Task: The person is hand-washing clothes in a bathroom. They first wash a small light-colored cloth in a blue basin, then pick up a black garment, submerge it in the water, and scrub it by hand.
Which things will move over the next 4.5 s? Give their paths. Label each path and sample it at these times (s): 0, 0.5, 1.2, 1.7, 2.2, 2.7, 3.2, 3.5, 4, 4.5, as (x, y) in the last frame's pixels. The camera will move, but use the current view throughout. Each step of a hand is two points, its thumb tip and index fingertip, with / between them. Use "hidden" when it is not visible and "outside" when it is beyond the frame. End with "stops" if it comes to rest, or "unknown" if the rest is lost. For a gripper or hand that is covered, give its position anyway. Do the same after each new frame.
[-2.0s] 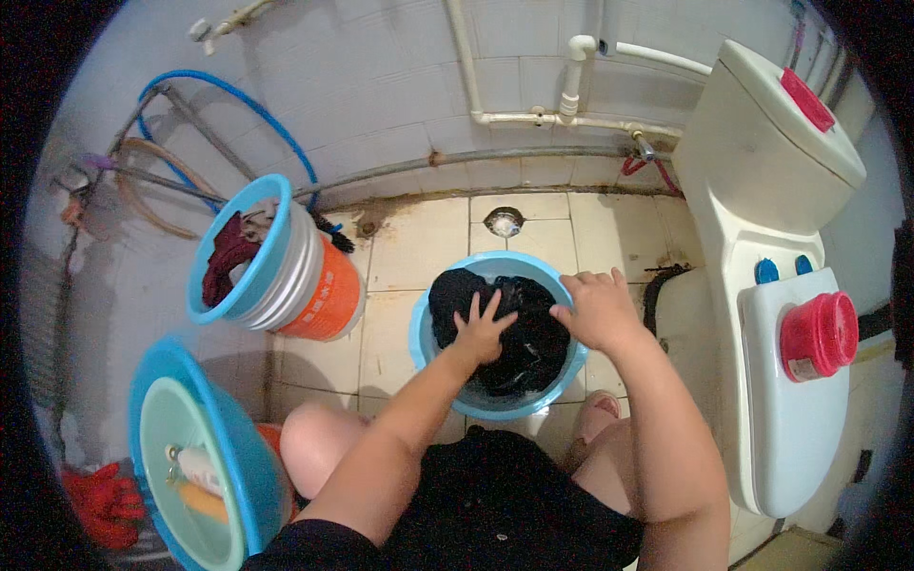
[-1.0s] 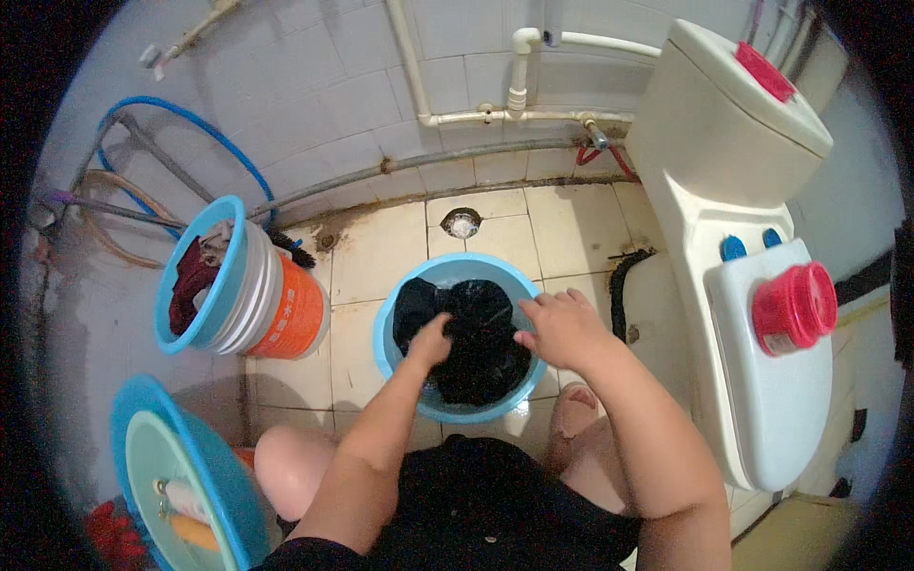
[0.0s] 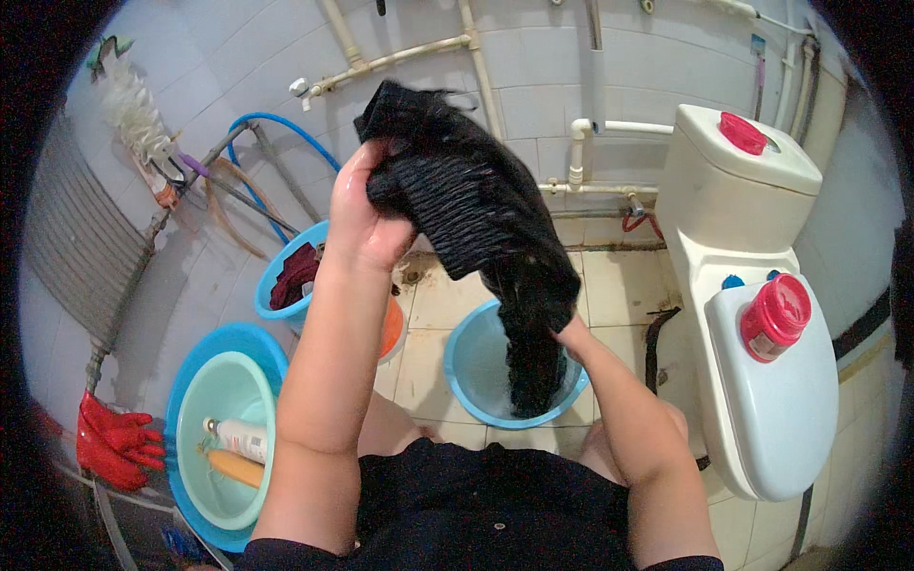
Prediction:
black garment: (486, 221) (521, 347) (501, 359) (533, 364) (528, 351) (489, 357) (546, 367) (556, 367) (517, 356) (509, 343)
left hand: (387, 134)/(419, 121) (489, 326)/(481, 310) (429, 283)/(431, 275) (430, 280)/(436, 279) (450, 270)/(453, 260) (421, 263)/(426, 255) (421, 270)/(428, 265) (428, 272)/(436, 269) (436, 264)/(439, 255) (427, 270)/(431, 261)
right hand: (534, 316)/(538, 304) (530, 315)/(540, 283) (529, 351)/(522, 333) (529, 381)/(530, 369) (556, 323)/(544, 312) (521, 340)/(484, 330) (534, 397)/(508, 376) (524, 404)/(519, 375) (547, 330)/(524, 323) (549, 310)/(521, 293)

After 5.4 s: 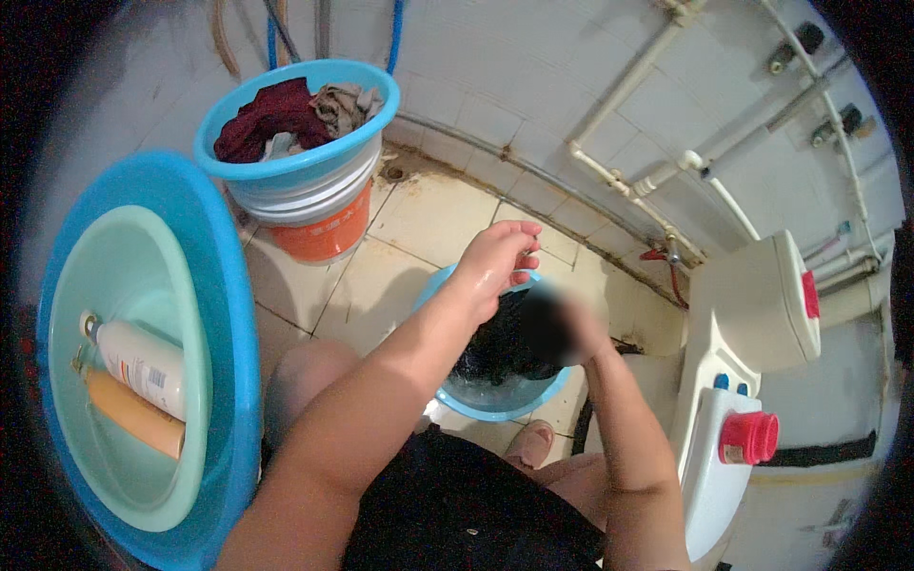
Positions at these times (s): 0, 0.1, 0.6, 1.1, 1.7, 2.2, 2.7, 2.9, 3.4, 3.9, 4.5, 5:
black garment: (511, 337) (525, 339) (543, 323) (525, 316) (516, 289) (510, 302) (505, 261) (499, 259) (504, 280) (545, 316) (564, 324) (557, 327)
left hand: (534, 243)/(537, 235) (553, 271)/(550, 255) (512, 328)/(514, 316) (510, 250)/(531, 257) (504, 213)/(527, 219) (507, 244)/(519, 242) (503, 199)/(518, 200) (496, 192)/(505, 192) (501, 205)/(511, 203) (532, 230)/(550, 241) (556, 277)/(578, 284) (563, 278)/(572, 274)
right hand: (558, 308)/(547, 300) (587, 304)/(573, 295) (605, 289)/(591, 284) (577, 313)/(566, 308) (542, 314)/(542, 277) (572, 285)/(555, 275) (446, 351)/(453, 318) (452, 348)/(447, 316) (525, 362)/(530, 359) (621, 319)/(617, 325) (595, 302)/(594, 292) (647, 333)/(645, 322)

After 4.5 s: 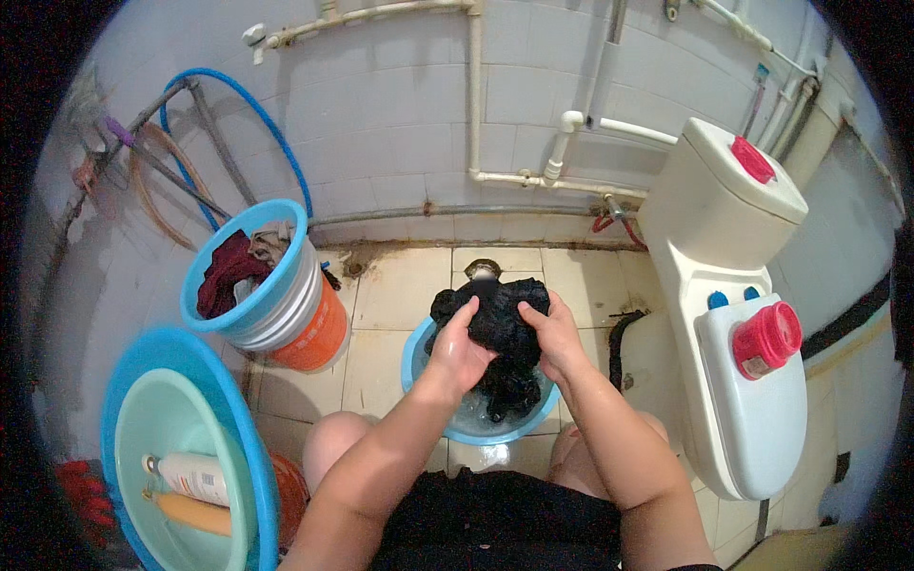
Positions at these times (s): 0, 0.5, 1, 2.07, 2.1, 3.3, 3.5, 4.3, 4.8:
black garment: (503, 331) (506, 336) (509, 343) (502, 343) (502, 342) (472, 344) (450, 331) (504, 324) (494, 326)
pink-red plastic jar: (767, 340) (767, 340) (762, 344) (779, 357) stops
left hand: (473, 297)/(500, 292) (487, 293)/(498, 285) (487, 299)/(502, 292) (478, 298)/(492, 292) (479, 299)/(493, 292) (486, 322)/(498, 318) (439, 294)/(460, 288) (501, 298)/(516, 294) (483, 296)/(508, 290)
right hand: (520, 300)/(520, 291) (585, 301)/(583, 291) (773, 323)/(774, 326) (791, 305)/(786, 333) (795, 303)/(789, 333) (498, 289)/(483, 294) (456, 342)/(458, 303) (518, 295)/(506, 270) (505, 301)/(490, 290)

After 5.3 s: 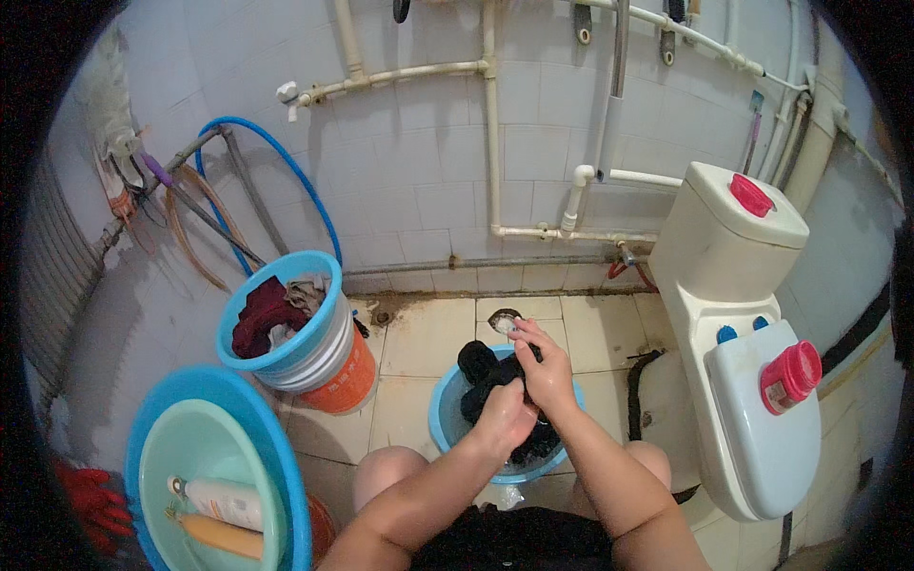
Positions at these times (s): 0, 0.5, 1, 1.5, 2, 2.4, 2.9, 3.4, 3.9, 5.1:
black garment: (493, 388) (485, 375) (511, 387) (505, 379) (470, 389) (469, 390) (494, 385) stops
left hand: (526, 370)/(539, 358) (514, 359)/(530, 348) (470, 343)/(493, 327) (475, 351)/(499, 339) (494, 361)/(508, 341) (501, 361)/(515, 340) (528, 364)/(542, 354) (521, 359)/(538, 348) stops
right hand: (521, 345)/(516, 336) (511, 365)/(504, 345) (464, 411)/(456, 383) (462, 402)/(453, 372) (493, 367)/(490, 341) (506, 362)/(501, 337) (542, 328)/(543, 312) (550, 325)/(541, 313) (550, 330)/(538, 318) (536, 333)/(524, 324)

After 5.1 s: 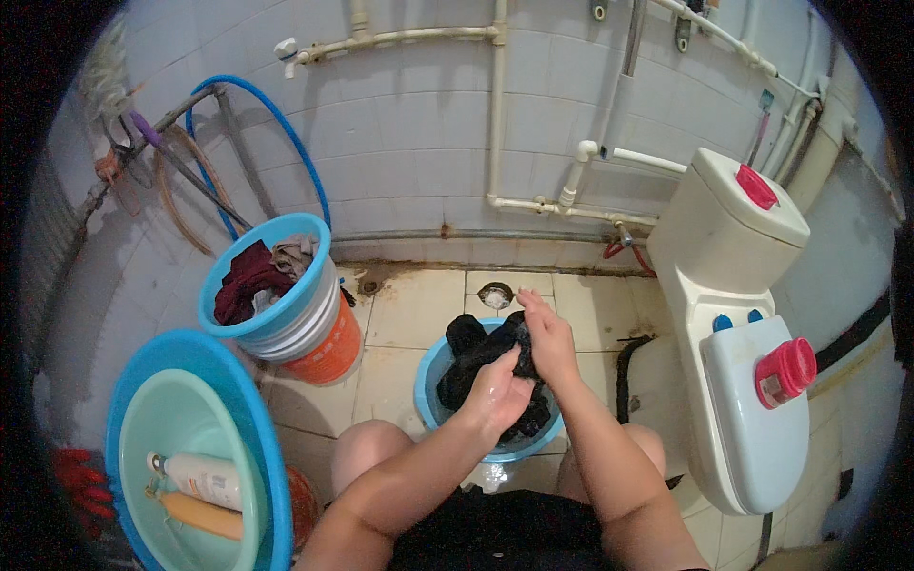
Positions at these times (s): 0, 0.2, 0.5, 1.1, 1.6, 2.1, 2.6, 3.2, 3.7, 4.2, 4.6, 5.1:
black garment: (488, 363) (468, 355) (486, 348) (498, 351) (527, 359) (521, 359) (526, 367) (491, 362) (496, 356) (513, 369) (485, 374) (483, 371)
left hand: (514, 339)/(529, 328) (474, 325)/(493, 308) (488, 313)/(511, 306) (479, 306)/(500, 300) (527, 352)/(522, 300) (499, 309)/(518, 302) (519, 320)/(522, 308) (481, 302)/(501, 313) (482, 324)/(501, 343) (496, 308)/(513, 317) (519, 335)/(533, 329) (517, 330)/(536, 320)
right hand: (532, 305)/(519, 295) (480, 355)/(477, 327) (491, 359)/(499, 353) (510, 334)/(511, 323) (567, 302)/(555, 303) (552, 333)/(539, 291) (551, 309)/(542, 308) (481, 365)/(488, 354) (450, 391)/(466, 388) (544, 305)/(541, 316) (529, 318)/(539, 326) (534, 318)/(540, 329)

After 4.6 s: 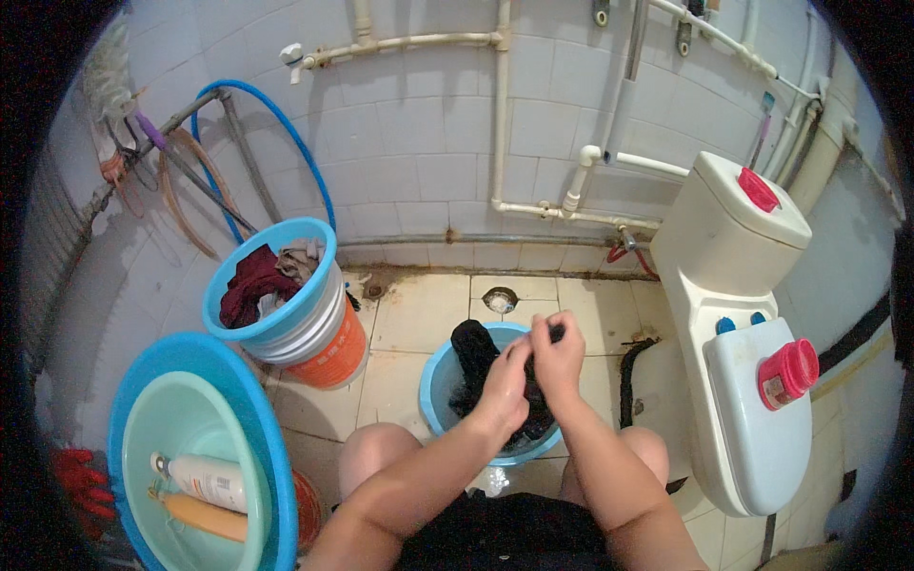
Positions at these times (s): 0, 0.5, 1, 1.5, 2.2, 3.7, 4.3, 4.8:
black garment: (493, 377) (492, 374) (510, 373) (510, 372) (510, 363) (508, 372) (489, 371) (481, 368)
left hand: (527, 338)/(541, 333) (525, 333)/(544, 323) (503, 325)/(520, 313) (508, 330)/(526, 321) (503, 333)/(518, 319) (493, 312)/(515, 302) (527, 334)/(535, 316) (508, 324)/(528, 313)
right hand: (537, 321)/(547, 329) (542, 321)/(548, 332) (523, 331)/(530, 343) (520, 334)/(528, 345) (505, 356)/(524, 351) (517, 345)/(517, 345) (568, 319)/(554, 320) (515, 341)/(517, 309)

